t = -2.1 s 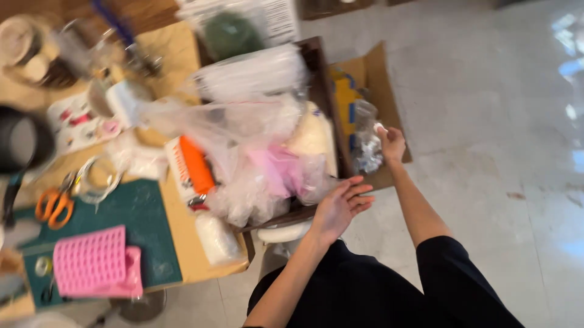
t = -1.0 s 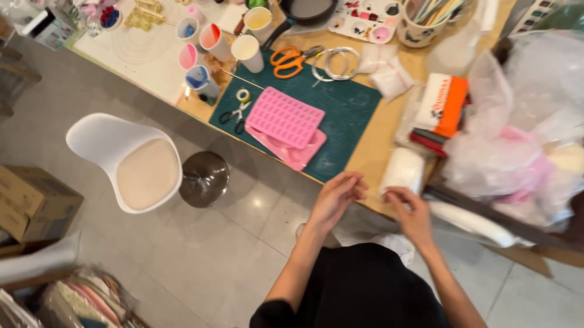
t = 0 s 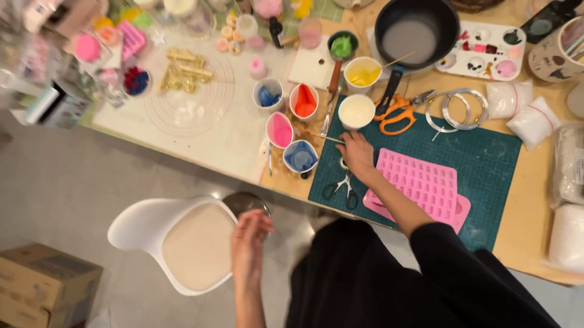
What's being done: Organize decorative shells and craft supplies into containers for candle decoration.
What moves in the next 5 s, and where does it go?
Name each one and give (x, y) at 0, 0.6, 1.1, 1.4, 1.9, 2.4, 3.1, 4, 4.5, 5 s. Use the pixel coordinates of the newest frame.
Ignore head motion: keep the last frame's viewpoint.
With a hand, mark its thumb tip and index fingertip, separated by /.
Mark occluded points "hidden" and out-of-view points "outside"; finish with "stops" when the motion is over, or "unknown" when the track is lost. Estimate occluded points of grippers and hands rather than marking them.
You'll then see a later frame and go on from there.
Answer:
thin wooden stirring stick with red end: (328, 138) (327, 137) outside outside outside outside outside outside outside outside
left hand: (254, 217)/(262, 212) (266, 142)/(274, 134) outside outside outside outside outside outside outside outside
right hand: (338, 147)/(342, 139) (332, 145)/(335, 144) (306, 117)/(317, 105) (307, 105)/(317, 97) (344, 95)/(352, 86) (343, 92)/(349, 85) (343, 90)/(349, 85) outside outside outside

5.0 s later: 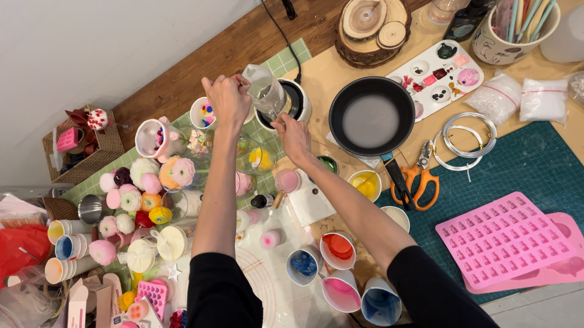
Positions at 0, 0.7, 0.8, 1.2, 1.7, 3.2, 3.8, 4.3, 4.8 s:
thin wooden stirring stick with red end: (251, 89) (253, 79) (253, 83) (254, 78) (245, 81) (257, 83) (260, 89) (248, 83) (239, 85)
left hand: (242, 88)/(245, 88) (252, 80)/(254, 83) (249, 85)/(251, 85) (258, 77)/(259, 80) (250, 80)/(251, 80) (260, 86)/(264, 85) (252, 85)/(255, 84) (249, 86)/(252, 86) (244, 81)/(245, 82)

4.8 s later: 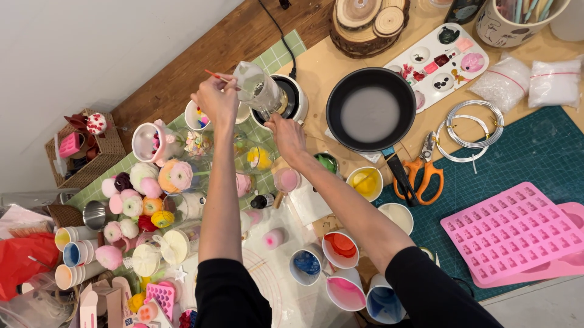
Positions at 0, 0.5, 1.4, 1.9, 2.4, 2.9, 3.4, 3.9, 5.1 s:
thin wooden stirring stick with red end: (228, 83) (236, 88) (220, 70) (217, 72) (213, 84) (230, 88) (238, 86) (217, 89) (275, 268)
left hand: (233, 79)/(234, 80) (238, 86)/(240, 88) (224, 71)/(226, 72) (225, 73)/(227, 73) (219, 84)/(222, 84) (225, 90)/(230, 90) (238, 82)/(239, 82) (213, 84)/(216, 83) (275, 269)/(273, 268)
right hand: (265, 121)/(271, 122) (265, 122)/(271, 122) (266, 122)/(270, 122) (267, 118)/(269, 117) (270, 117)/(274, 117) (275, 112)/(280, 111) (276, 112)/(281, 112) (281, 119)/(286, 106) (439, 318)/(430, 303)

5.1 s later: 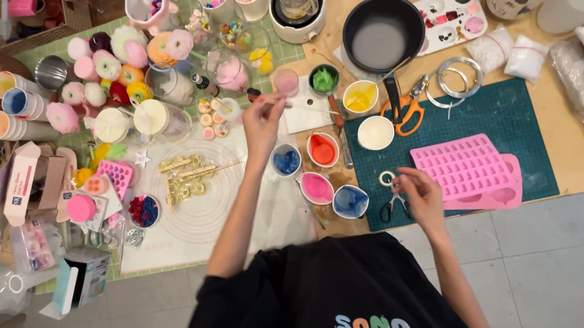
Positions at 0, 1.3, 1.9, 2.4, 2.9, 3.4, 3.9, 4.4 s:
thin wooden stirring stick with red end: (287, 104) (342, 147) (345, 160) (348, 132) (353, 135) hidden hidden hidden
left hand: (288, 103)/(285, 105) (300, 158)/(299, 146) (306, 132)/(302, 122) (263, 145)/(270, 138) (205, 178)/(224, 175) (244, 187)/(261, 184) (218, 241)/(241, 205) outside
right hand: (404, 178)/(399, 170) (349, 156)/(340, 158) (349, 163)/(342, 167) (357, 152)/(359, 152) (351, 146)/(352, 144) (362, 170)/(354, 156) (294, 199)/(286, 172) (278, 260)/(257, 285)

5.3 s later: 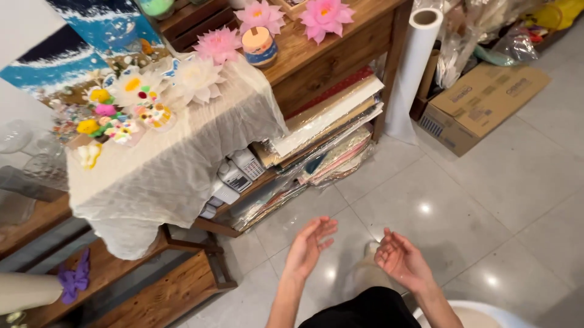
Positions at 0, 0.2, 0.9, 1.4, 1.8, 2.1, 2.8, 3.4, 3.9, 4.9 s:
white tumbler with steel lid: hidden outside outside outside (376, 4) outside (278, 4) outside stops
left hand: (315, 220)/(326, 218) (318, 155)/(327, 154) outside outside outside outside outside outside outside outside
right hand: (396, 233)/(388, 229) (416, 182)/(409, 179) outside outside outside outside outside outside outside outside

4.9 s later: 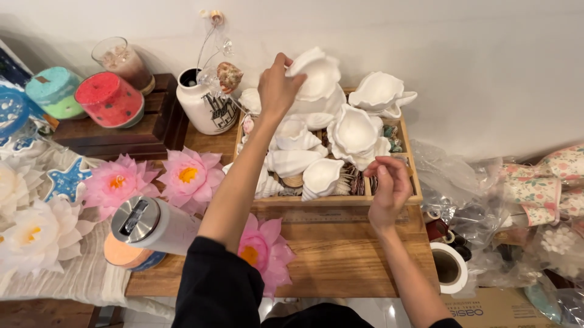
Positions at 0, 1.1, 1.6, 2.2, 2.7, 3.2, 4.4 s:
large white conch shell dish: (313, 76) (353, 172) (413, 155) (425, 152) (422, 152) (418, 153) (430, 158)
small white shell dish: (294, 133) (294, 133) (294, 133) (294, 133) (300, 132) (283, 125) (291, 137)
left hand: (304, 76)/(291, 67) (340, 198)/(332, 172) (245, 153)/(246, 147) (279, 158)/(266, 131) (294, 152)/(289, 143) (273, 147)/(270, 140) (285, 153)/(285, 131)
right hand: (382, 168)/(378, 160) (373, 195)/(345, 171) (415, 187)/(407, 149) (433, 182)/(412, 149) (432, 179)/(412, 148) (425, 182)/(408, 148) (436, 184)/(420, 153)

